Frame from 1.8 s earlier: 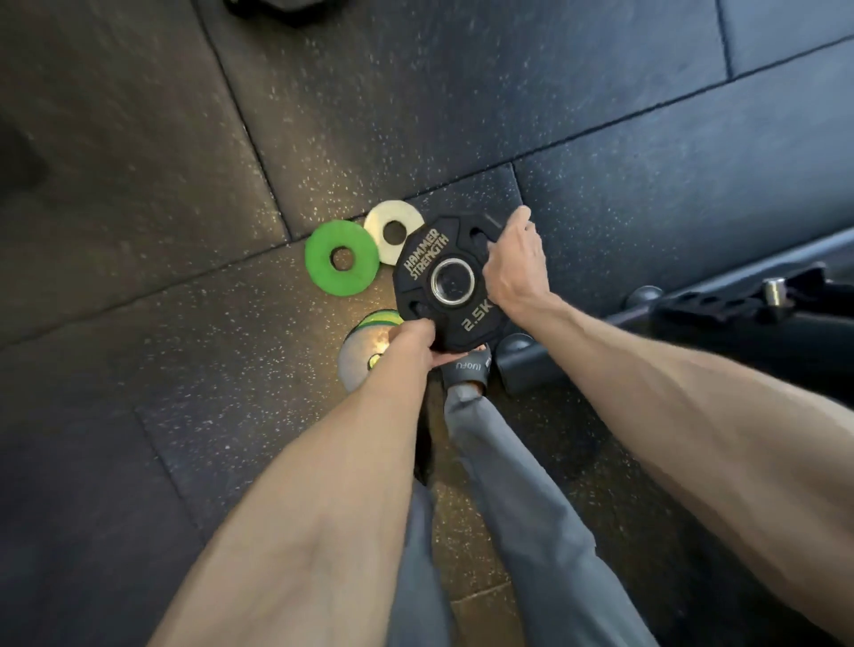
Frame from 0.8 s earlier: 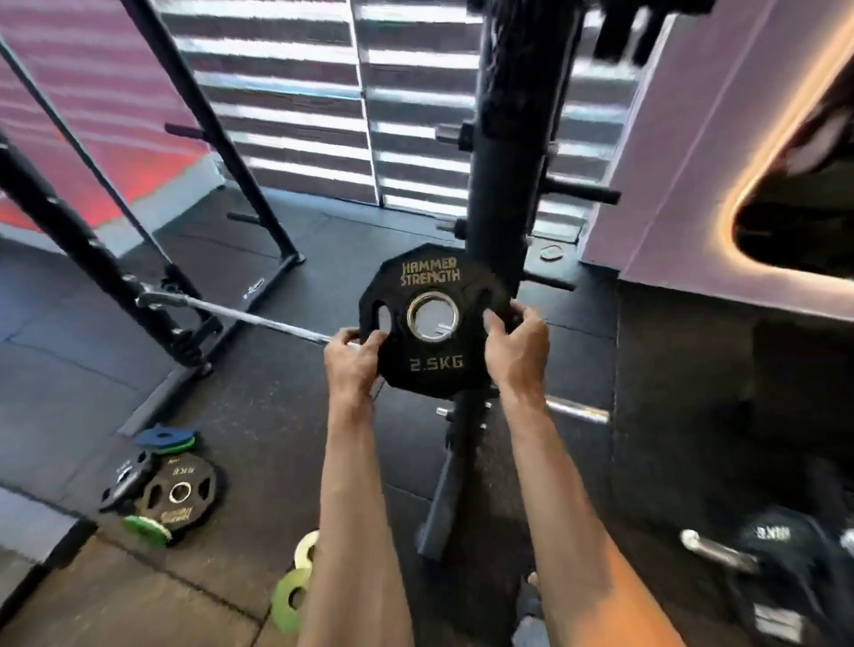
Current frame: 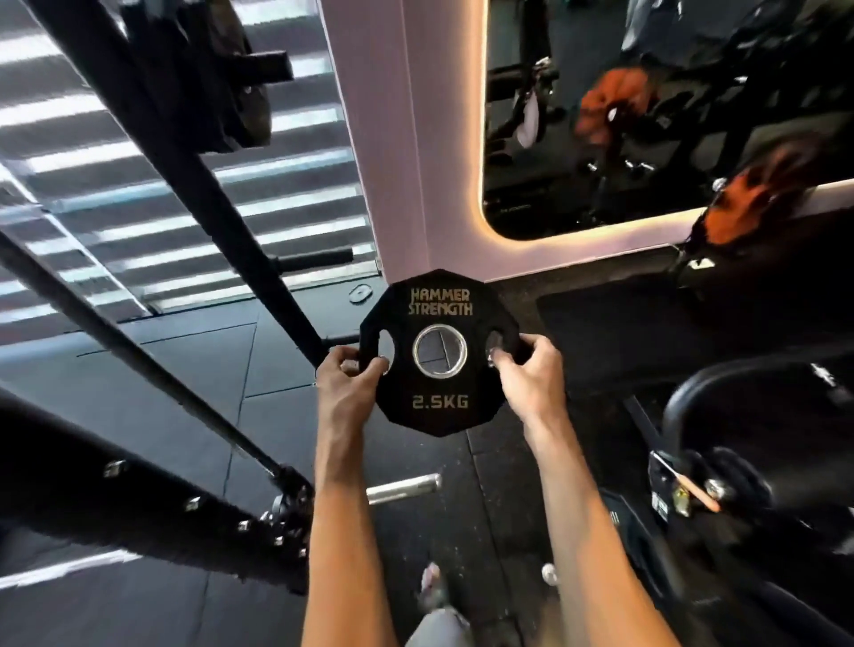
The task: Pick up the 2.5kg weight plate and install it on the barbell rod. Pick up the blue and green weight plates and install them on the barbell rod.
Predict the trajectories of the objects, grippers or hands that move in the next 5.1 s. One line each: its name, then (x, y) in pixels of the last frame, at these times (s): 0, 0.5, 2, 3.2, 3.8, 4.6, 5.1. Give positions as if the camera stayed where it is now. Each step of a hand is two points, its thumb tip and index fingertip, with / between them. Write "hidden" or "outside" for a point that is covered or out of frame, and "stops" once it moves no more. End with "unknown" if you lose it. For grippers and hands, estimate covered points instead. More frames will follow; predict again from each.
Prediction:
black 2.5kg weight plate: (439, 351) (439, 226) (265, 93) (230, 85) hidden hidden hidden
left hand: (384, 361)/(373, 359) (399, 192)/(392, 226) (274, 48)/(265, 72) (261, 161)/(265, 173) (349, 499)/(357, 490) outside outside
right hand: (491, 342)/(507, 340) (478, 191)/(483, 204) (287, 36)/(286, 45) (285, 142)/(282, 155) (324, 465)/(328, 471) outside outside

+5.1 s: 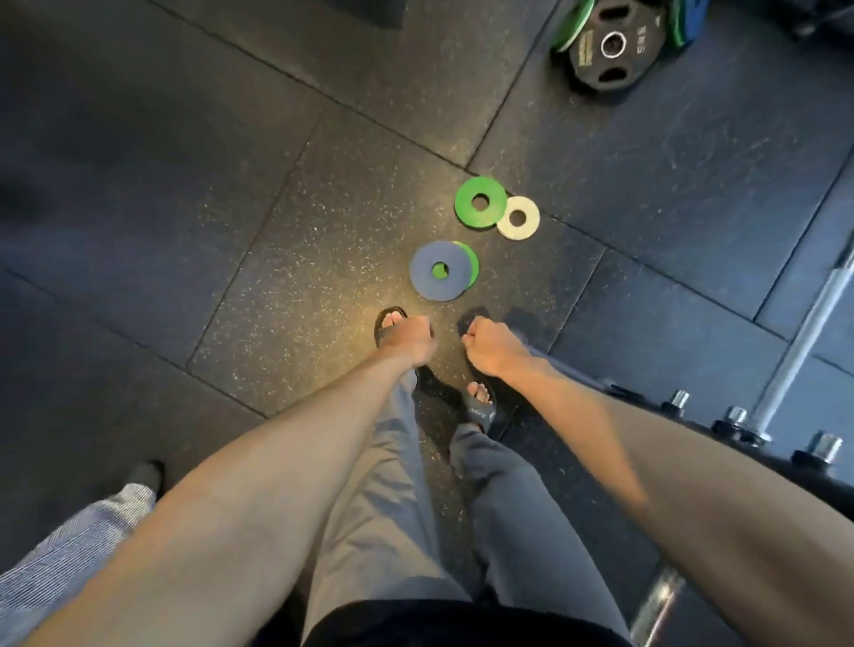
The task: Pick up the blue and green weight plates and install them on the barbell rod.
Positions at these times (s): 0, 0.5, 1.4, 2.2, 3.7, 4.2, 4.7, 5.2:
blue weight plate: (440, 271) (440, 271) (432, 254) (442, 220) outside outside outside outside
green weight plate: (470, 263) (470, 263) (470, 263) (454, 268) outside outside outside outside
left hand: (432, 335)/(428, 340) (439, 291)/(438, 282) (432, 281)/(428, 260) (441, 228)/(441, 222) outside outside outside outside
right hand: (469, 335)/(474, 335) (464, 293)/(467, 300) (466, 286)/(469, 279) (436, 283)/(450, 272) outside outside outside outside

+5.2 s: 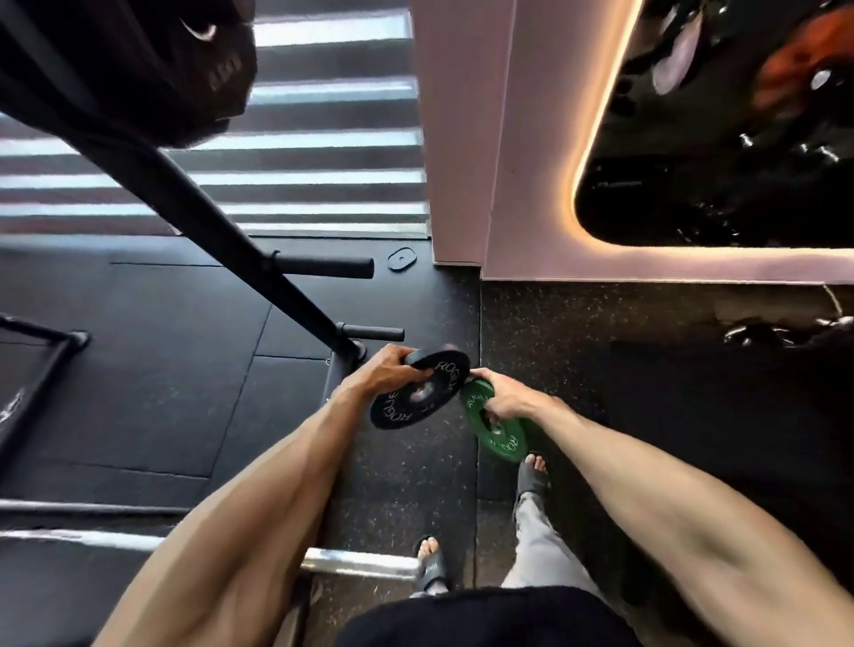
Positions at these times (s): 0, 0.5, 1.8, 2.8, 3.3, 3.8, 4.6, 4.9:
blue weight plate: (420, 390) (411, 328) (357, 276) (282, 258) (277, 264) stops
green weight plate: (494, 419) (482, 316) (407, 248) (404, 245) (393, 246) (368, 245) (300, 236) (309, 233)
left hand: (428, 374)/(431, 372) (423, 294)/(418, 294) (358, 243)/(340, 249) (290, 253)/(270, 241) (386, 280)/(374, 282) (357, 267)/(352, 271) (289, 264)/(283, 266) (302, 270)/(283, 273)
right hand: (496, 408)/(464, 373) (477, 313)/(439, 298) (401, 246)/(369, 249) (401, 253)/(394, 259) (385, 250)/(381, 253) (365, 249)/(357, 247) (308, 232)/(299, 237) (313, 237)/(294, 234)

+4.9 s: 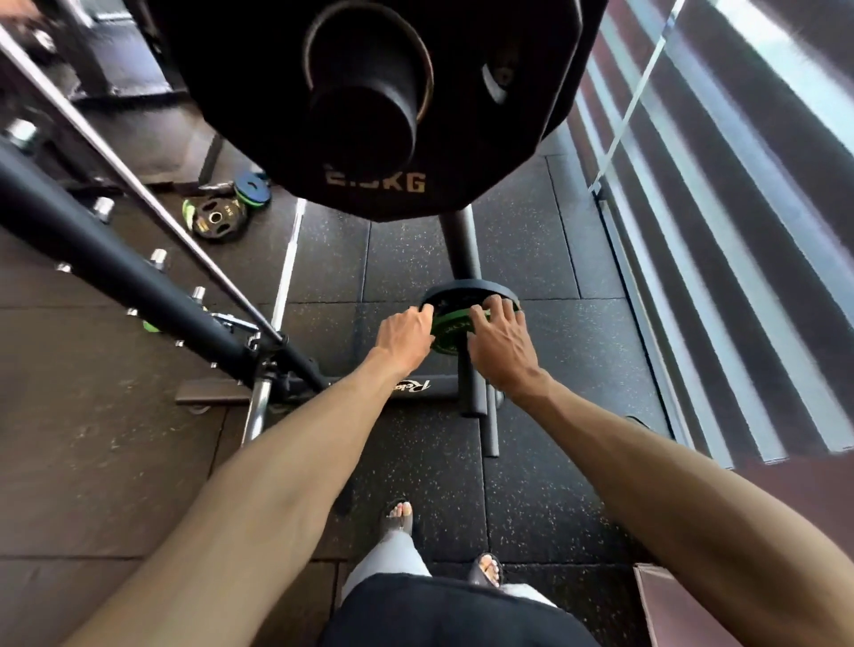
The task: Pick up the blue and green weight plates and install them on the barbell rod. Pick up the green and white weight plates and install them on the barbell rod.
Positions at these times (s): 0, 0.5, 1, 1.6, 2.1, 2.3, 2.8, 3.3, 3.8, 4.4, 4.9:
green weight plate: (151, 327) (151, 327) (151, 327) (151, 327) (151, 327) (151, 327) (151, 327) (151, 327) (166, 314) (106, 311) outside
white weight plate: hidden (190, 313) (190, 313) (190, 313) (190, 313) (190, 313) (190, 313) (190, 313) (191, 311) (102, 315) outside
left hand: (432, 335)/(425, 316) (226, 470)/(221, 473) outside outside outside outside (25, 315)/(31, 319) (142, 328)/(144, 325) (165, 329)/(163, 316) (98, 306)/(101, 309) outside
right hand: (476, 335)/(477, 312) (259, 445)/(265, 445) outside/(16, 577) outside outside outside (62, 319)/(78, 321) (159, 327)/(168, 326) (186, 328)/(192, 316) (109, 315)/(120, 317) outside

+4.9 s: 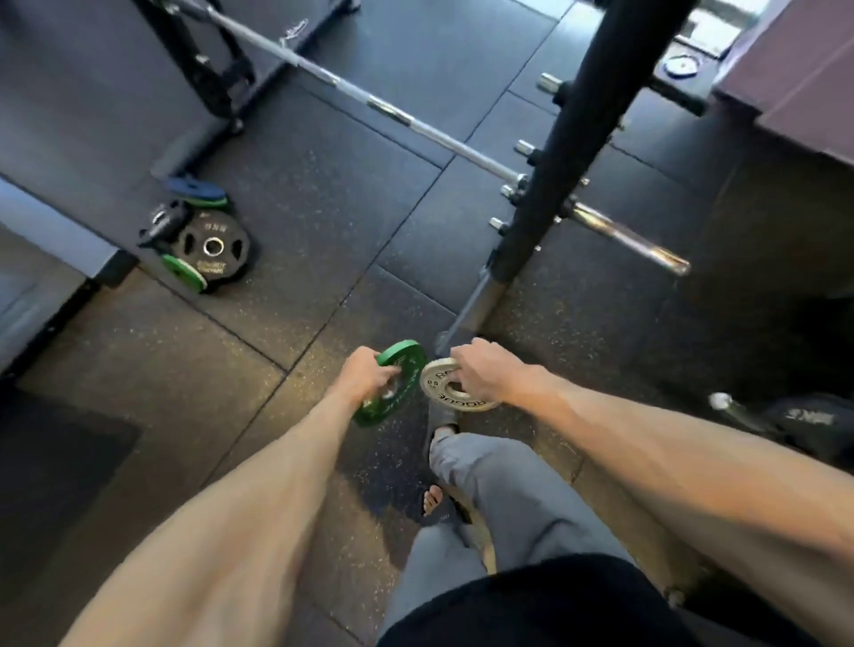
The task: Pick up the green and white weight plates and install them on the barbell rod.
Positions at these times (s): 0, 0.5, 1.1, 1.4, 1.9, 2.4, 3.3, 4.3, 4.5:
green weight plate: (390, 382) (658, 304) outside outside outside outside outside outside outside
white weight plate: (456, 384) (696, 356) outside outside outside outside outside outside outside
left hand: (399, 370)/(388, 370) (659, 302)/(634, 305) outside outside outside outside outside outside outside
right hand: (454, 372)/(460, 368) (698, 339)/(690, 339) outside outside outside outside outside outside outside

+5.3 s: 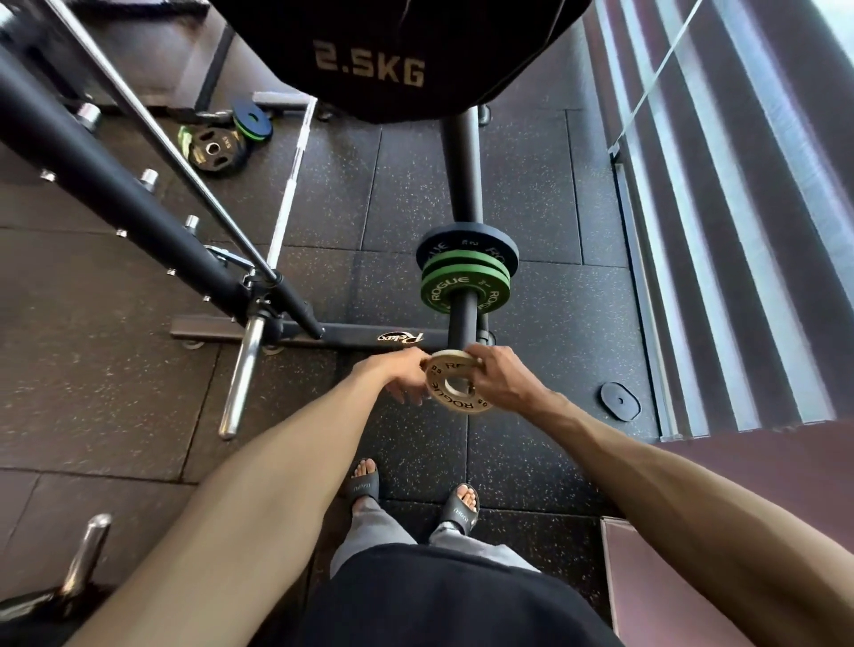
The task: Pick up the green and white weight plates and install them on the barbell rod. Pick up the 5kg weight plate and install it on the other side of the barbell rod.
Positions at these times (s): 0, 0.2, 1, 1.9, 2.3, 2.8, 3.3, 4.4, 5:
white weight plate: (459, 382) (456, 364) (455, 302) hidden hidden hidden hidden hidden hidden
left hand: (426, 390)/(438, 381) (430, 366)/(434, 358) (422, 299)/(424, 292) (55, 526)/(69, 529) outside outside outside (85, 61)/(87, 65) (162, 96)/(164, 103)
right hand: (469, 369)/(466, 370) (469, 354)/(467, 350) (476, 302)/(476, 283) (84, 500)/(109, 497) outside/(18, 490) outside outside (93, 63)/(96, 74) (175, 118)/(176, 127)

